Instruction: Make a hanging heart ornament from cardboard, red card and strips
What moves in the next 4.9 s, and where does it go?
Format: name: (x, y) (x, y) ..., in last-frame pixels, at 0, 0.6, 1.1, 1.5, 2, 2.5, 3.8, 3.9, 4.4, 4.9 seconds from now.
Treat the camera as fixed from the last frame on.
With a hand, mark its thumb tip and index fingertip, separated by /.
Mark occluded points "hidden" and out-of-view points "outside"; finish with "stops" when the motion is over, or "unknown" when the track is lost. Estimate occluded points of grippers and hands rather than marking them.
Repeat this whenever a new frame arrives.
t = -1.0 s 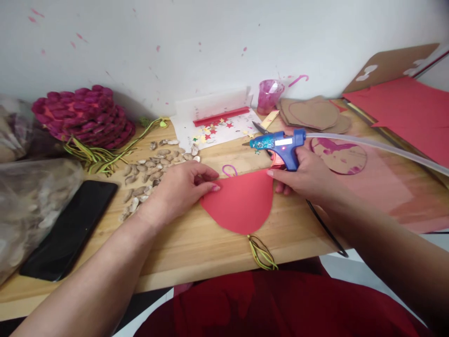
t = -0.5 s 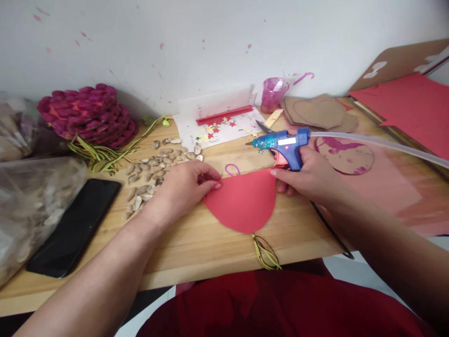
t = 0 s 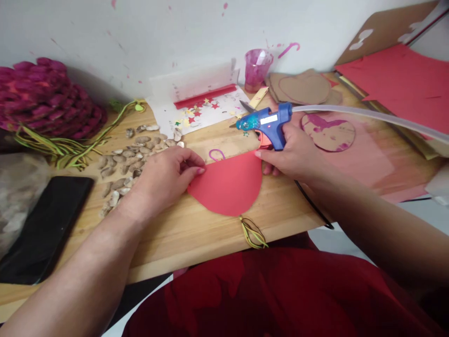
blue hot glue gun: (268, 123) (265, 123) (265, 124) (266, 125) (265, 124) (263, 125) (284, 126) (282, 126) stops
left hand: (200, 169)/(203, 168) (200, 168)/(201, 167) (199, 167)/(203, 168) (195, 166)/(202, 167) (215, 175)/(233, 167) (224, 194)/(241, 178) (229, 199)/(244, 176) (228, 200)/(236, 174) (210, 202)/(195, 165) (209, 205)/(213, 184)
right hand: (254, 153)/(260, 136) (255, 153)/(259, 132) (255, 153)/(258, 134) (255, 154)/(260, 137) (255, 154)/(261, 138) (256, 152)/(260, 138) (262, 145)/(269, 140) (261, 146)/(268, 141) (261, 147)/(267, 141) (261, 147)/(266, 135)

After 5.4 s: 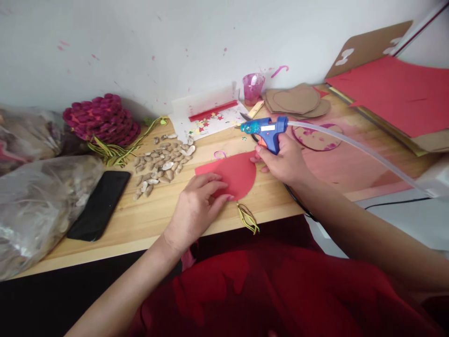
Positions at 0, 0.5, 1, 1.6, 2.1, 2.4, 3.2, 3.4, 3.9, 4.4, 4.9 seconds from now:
blue hot glue gun: (267, 129) (266, 131) (266, 131) (262, 130) (259, 134) (260, 132) (249, 136) (253, 135) (244, 139) stops
left hand: (228, 194)/(229, 187) (233, 194)/(235, 178) (238, 182)/(237, 168) (237, 184)/(236, 162) (237, 187)/(235, 168) (236, 186)/(233, 165) (228, 193)/(238, 176) (231, 191)/(233, 169) (234, 192)/(237, 167) (229, 214)/(246, 191) (233, 221)/(248, 201)
right hand: (254, 147)/(258, 139) (254, 147)/(258, 143) (254, 147)/(259, 145) (247, 148)/(253, 147) (244, 151)/(251, 148) (245, 150)/(251, 146) (239, 154)/(244, 150) (240, 152)/(245, 149) (237, 155)/(238, 150) stops

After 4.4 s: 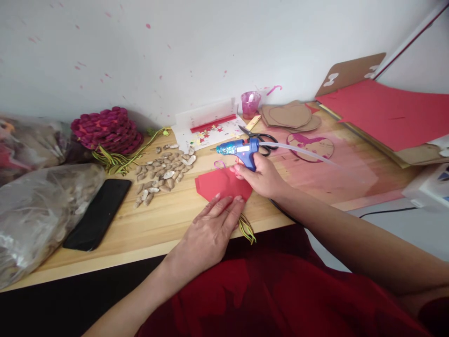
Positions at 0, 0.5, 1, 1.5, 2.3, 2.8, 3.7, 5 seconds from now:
blue hot glue gun: (242, 150) (243, 150) (242, 150) (242, 150) (246, 147) (252, 144) (277, 141) (268, 152)
left hand: (228, 222)/(244, 200) (232, 230)/(246, 210) (227, 205)/(236, 182) (232, 197)/(235, 177) (238, 189)/(235, 166) (238, 232)/(246, 217) (214, 191)/(225, 191) (224, 182)/(232, 183)
right hand: (235, 165)/(237, 162) (235, 165)/(237, 164) (235, 167)/(237, 163) (235, 166)/(238, 163) (235, 162)/(240, 160) (241, 157)/(245, 155) (268, 150)/(266, 154) (257, 165)/(264, 171)

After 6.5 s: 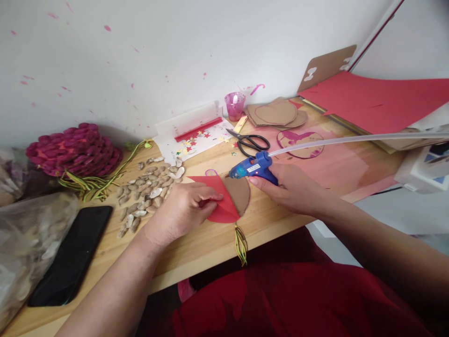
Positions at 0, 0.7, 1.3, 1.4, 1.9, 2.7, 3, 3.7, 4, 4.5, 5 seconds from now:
blue hot glue gun: (254, 168) (253, 167) (256, 172) (258, 173) (264, 183) (271, 199) (273, 202) (292, 175) (281, 160) (275, 166) (273, 168)
rounded red card piece: (220, 198) (219, 197) (219, 197) (220, 197) (220, 198) (221, 198) (222, 198) (228, 196) (227, 195) stops
left hand: (215, 199)/(222, 201) (219, 198)/(227, 195) (219, 198)/(226, 196) (218, 198)/(225, 196) (218, 198)/(225, 196) (222, 200)/(227, 196) (222, 203)/(229, 191) (228, 203)/(231, 182) (231, 204)/(231, 183) (232, 217)/(238, 194) (230, 219)/(243, 201)
right hand: (252, 178)/(265, 184) (250, 178)/(263, 183) (255, 182)/(270, 189) (256, 184)/(271, 191) (263, 194)/(276, 199) (272, 211)/(284, 214) (273, 215)/(287, 220) (290, 180)/(286, 195) (274, 162)/(266, 170) (267, 168)/(262, 170) (269, 172)/(261, 174)

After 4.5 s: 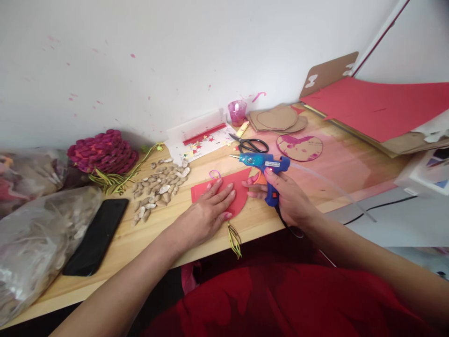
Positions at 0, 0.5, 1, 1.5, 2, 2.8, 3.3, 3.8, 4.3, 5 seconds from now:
blue hot glue gun: (268, 167) (265, 168) (262, 168) (264, 168) (265, 167) (266, 164) (260, 165) (259, 166) (261, 166) (271, 155)
left hand: (229, 212)/(236, 193) (228, 214)/(240, 198) (222, 229)/(248, 213) (232, 206)/(236, 181) (234, 205)/(231, 174) (235, 202)/(226, 170) (237, 201)/(228, 170) (230, 220)/(240, 195) (226, 236)/(239, 211) (229, 187)/(233, 190)
right hand: (259, 167)/(257, 170) (260, 171)/(256, 174) (255, 172)/(249, 173) (259, 172)/(252, 173) (261, 171)/(254, 175) (262, 168)/(255, 170) (257, 169)/(250, 171) (254, 169)/(249, 172) (256, 170)/(252, 173) (271, 153)/(260, 162)

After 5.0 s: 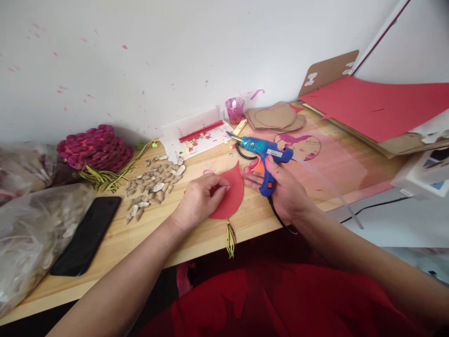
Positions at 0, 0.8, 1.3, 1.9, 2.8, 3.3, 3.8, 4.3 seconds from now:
blue hot glue gun: (268, 154) (260, 153) (261, 160) (253, 166) (250, 166) (252, 169) (254, 164) (252, 160)
right hand: (267, 152)/(256, 161) (255, 153)/(250, 162) (254, 165)/(256, 174) (252, 175)/(262, 186) (249, 175)/(261, 184) (253, 179)/(264, 189) (253, 172)/(262, 185) (249, 169)/(258, 184)

